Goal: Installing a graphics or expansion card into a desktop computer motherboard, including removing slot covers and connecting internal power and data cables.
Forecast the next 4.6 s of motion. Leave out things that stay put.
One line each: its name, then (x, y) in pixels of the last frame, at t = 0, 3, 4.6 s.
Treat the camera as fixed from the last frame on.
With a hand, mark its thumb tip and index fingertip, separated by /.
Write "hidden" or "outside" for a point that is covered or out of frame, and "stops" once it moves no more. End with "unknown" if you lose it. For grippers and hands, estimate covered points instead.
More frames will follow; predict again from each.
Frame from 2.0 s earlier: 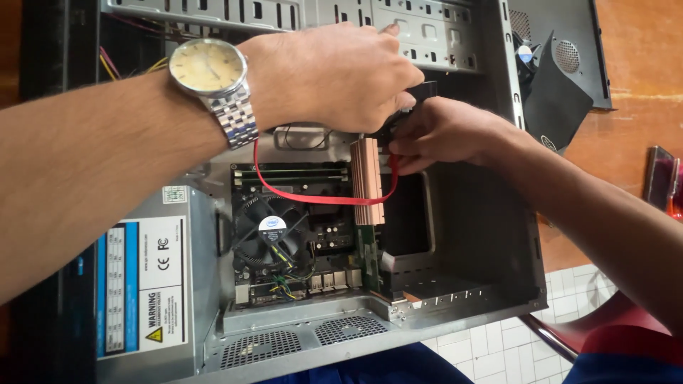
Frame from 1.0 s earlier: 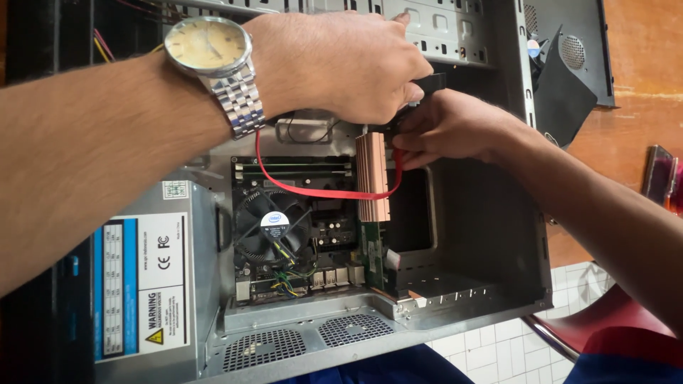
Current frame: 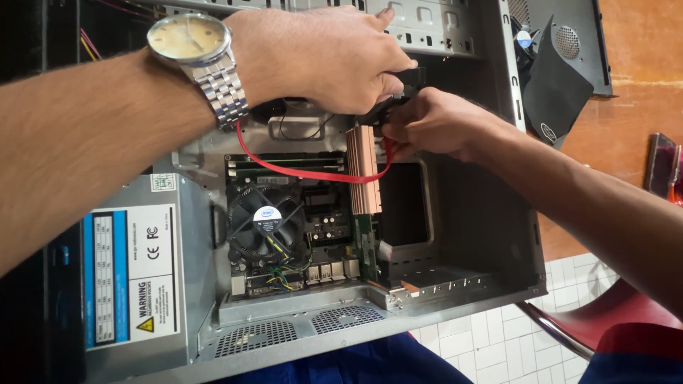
red SATA data cable: (318, 176) (325, 163) (353, 161)
left hand: (396, 87)/(378, 92) outside/(382, 13) (468, 47)/(461, 34)
right hand: (384, 131)/(383, 147) (381, 137)/(382, 162) (484, 71)/(507, 14)

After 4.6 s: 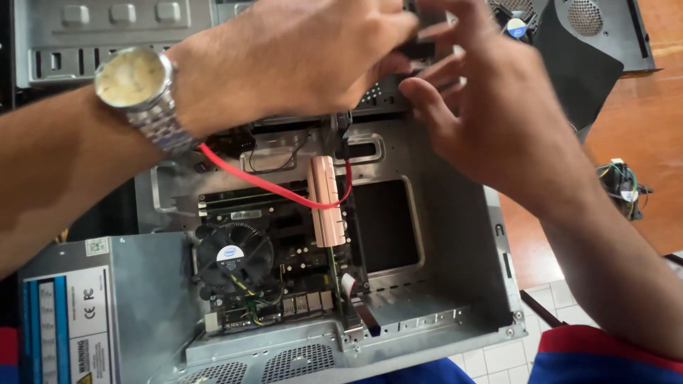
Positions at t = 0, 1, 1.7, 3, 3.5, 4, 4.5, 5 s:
red SATA data cable: (288, 195) (400, 72) (392, 8) (477, 289) (432, 174) (376, 105) (382, 100) (414, 84)
left hand: (397, 61)/(389, 48) (407, 169)/(387, 177) (353, 60)/(378, 46) (368, 244)/(375, 242) (398, 220)/(385, 210) (412, 168)/(380, 204) (398, 169)/(401, 176) (343, 184)/(319, 194)
right hand: (411, 87)/(418, 24) (661, 76)/(642, 23) (393, 162)/(383, 166) (483, 126)/(463, 5) (459, 173)/(451, 167) (414, 152)/(403, 142) (422, 193)/(420, 192) (376, 201)/(366, 193)

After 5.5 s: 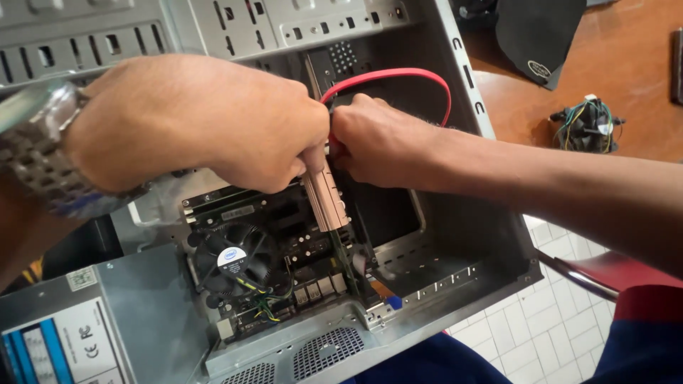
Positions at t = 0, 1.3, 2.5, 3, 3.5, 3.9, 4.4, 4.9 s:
red SATA data cable: (400, 73) (394, 63) (392, 85) (398, 107) (378, 110) (334, 141) (329, 106) (317, 100)
left hand: (284, 157)/(315, 185) (278, 158)/(268, 204) (264, 169)/(256, 191) (275, 135)/(232, 151) (285, 72)/(278, 61) (259, 88)/(259, 91) (268, 69)/(266, 84) (266, 77)/(273, 87)
right hand: (348, 153)/(357, 158) (339, 144)/(347, 146) (456, 211)/(354, 188) (404, 149)/(386, 121) (374, 142)/(373, 131) (309, 125)/(320, 117) (319, 136)/(368, 144) (312, 119)/(367, 127)

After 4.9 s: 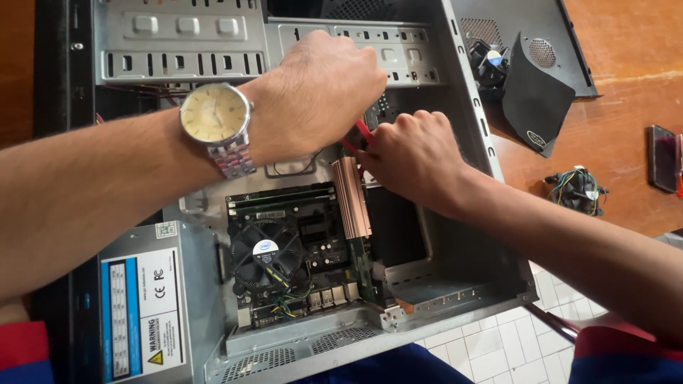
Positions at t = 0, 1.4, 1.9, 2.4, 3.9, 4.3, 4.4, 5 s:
red SATA data cable: (364, 132) (369, 164) (383, 171) (382, 174) (380, 169) (376, 170) (374, 170) (379, 164)
left hand: (331, 108)/(335, 116) (343, 148)/(328, 138) (344, 119)/(340, 127) (378, 121)/(372, 119) (315, 135)/(323, 115) (337, 162)/(324, 134) (347, 152)/(330, 137) (344, 148)/(327, 131)
right hand: (354, 147)/(397, 160) (384, 175)/(389, 176) (370, 172)/(387, 180) (382, 170)/(369, 173) (373, 149)/(359, 134) (354, 130)/(351, 139) (352, 129)/(342, 129) (363, 128)/(364, 121)

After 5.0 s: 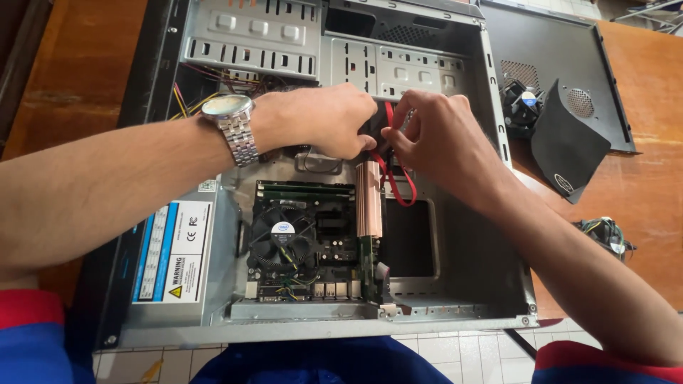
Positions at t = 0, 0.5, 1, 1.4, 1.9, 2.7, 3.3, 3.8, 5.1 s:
red SATA data cable: (399, 176) (398, 156) stops
multicolored power cable bundle: (192, 101) (192, 101) (192, 101) (192, 101) (192, 101) (192, 101) (224, 94) (268, 115) (299, 3)
left hand: (369, 148)/(356, 133) (370, 128)/(344, 141) (383, 135)/(312, 125) (237, 371)/(271, 305) (243, 340)/(223, 334) (265, 228)/(286, 179) (289, 131)/(283, 140) (282, 145)/(265, 152) (349, 46)/(345, 60)
right hand: (388, 134)/(391, 129) (406, 119)/(422, 115) (545, 293)/(500, 258) (478, 307)/(473, 314) (529, 289)/(496, 306) (492, 278)/(490, 284) (501, 282)/(512, 302) (467, 266)/(473, 271) (388, 126)/(373, 111)

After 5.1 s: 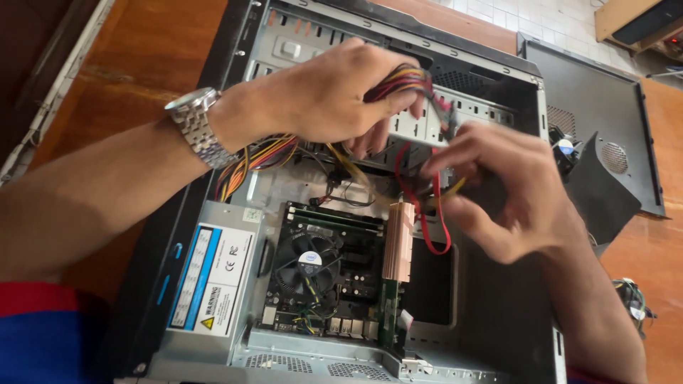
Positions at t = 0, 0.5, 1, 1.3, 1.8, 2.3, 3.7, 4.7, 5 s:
multicolored power cable bundle: (395, 83) (394, 157) (400, 153) (393, 146) (400, 134) (337, 167) (341, 147) (303, 174) (293, 170)
left hand: (419, 110)/(410, 120) (405, 205)/(422, 193) (415, 180)/(375, 149) (406, 164)/(379, 143) (423, 155)/(391, 137) (341, 101)/(360, 114) (307, 251)/(327, 252) (313, 256)/(282, 255) (347, 259)/(314, 266)
right hand: (451, 202)/(430, 176) (446, 164)/(443, 173) (501, 88)/(540, 64) (490, 97)/(511, 117) (432, 156)/(452, 160) (435, 199)/(407, 191) (401, 181)/(428, 183) (389, 205)/(384, 202) (355, 270)/(358, 271)

